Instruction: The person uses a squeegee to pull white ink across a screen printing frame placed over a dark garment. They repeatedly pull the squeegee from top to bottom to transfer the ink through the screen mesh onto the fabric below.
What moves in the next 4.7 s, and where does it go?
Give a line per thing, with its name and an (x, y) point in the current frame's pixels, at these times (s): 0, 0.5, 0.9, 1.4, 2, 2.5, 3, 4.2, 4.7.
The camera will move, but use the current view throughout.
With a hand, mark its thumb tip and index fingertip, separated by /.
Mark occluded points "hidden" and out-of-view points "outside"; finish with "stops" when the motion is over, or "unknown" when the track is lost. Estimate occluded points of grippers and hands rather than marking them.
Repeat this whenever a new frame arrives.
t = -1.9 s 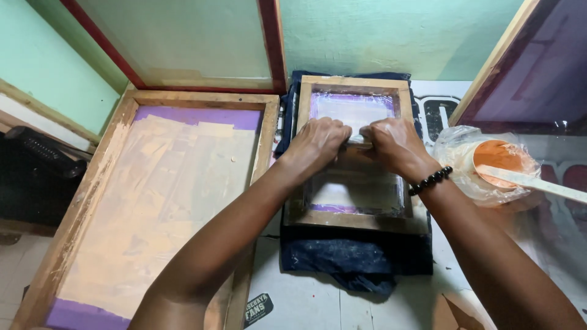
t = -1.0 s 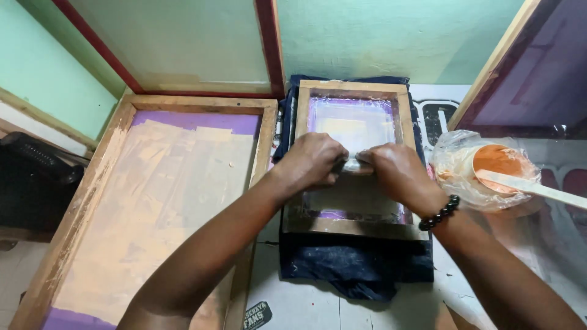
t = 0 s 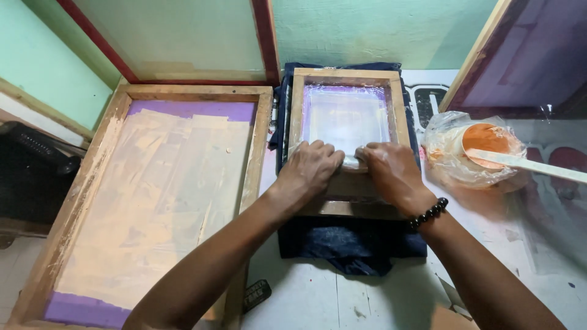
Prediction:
gray squeegee: (350, 161) (345, 124) (353, 96) (345, 126) (347, 109) (351, 111) (345, 121) (344, 93) (344, 132)
left hand: (335, 164)/(335, 163) (326, 131)/(327, 129) (325, 107)/(333, 98) (325, 122)/(328, 123) (325, 119)/(330, 116) (329, 114)/(333, 110) (322, 132)/(326, 121) (324, 101)/(328, 91) (319, 134)/(324, 133)
right hand: (355, 160)/(363, 163) (360, 136)/(358, 130) (367, 114)/(369, 102) (355, 138)/(360, 129) (364, 118)/(363, 115) (365, 125)/(371, 114) (348, 132)/(355, 121) (357, 106)/(364, 97) (349, 147)/(357, 136)

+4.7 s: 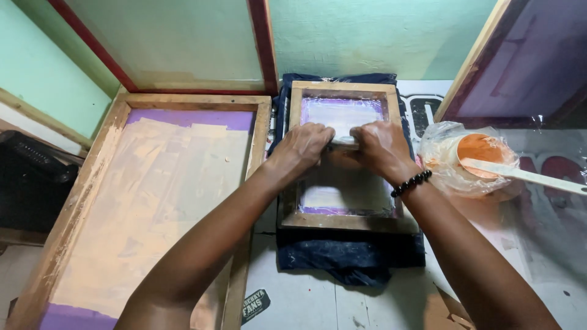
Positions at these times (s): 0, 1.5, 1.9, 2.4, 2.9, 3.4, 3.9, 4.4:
gray squeegee: (343, 142) (346, 118) (349, 154) (345, 129) (352, 200) (357, 209) stops
left hand: (319, 144)/(324, 144) (322, 127)/(328, 121) (330, 165)/(334, 147) (324, 127)/(327, 129) (329, 213)/(331, 202) (310, 242)/(306, 181) (308, 241)/(280, 185) (314, 224)/(273, 190)
right hand: (349, 157)/(356, 146) (363, 132)/(369, 126) (370, 164)/(375, 158) (359, 141)/(366, 131) (366, 216)/(366, 200) (402, 248)/(424, 185) (401, 249)/(417, 206) (421, 214)/(400, 211)

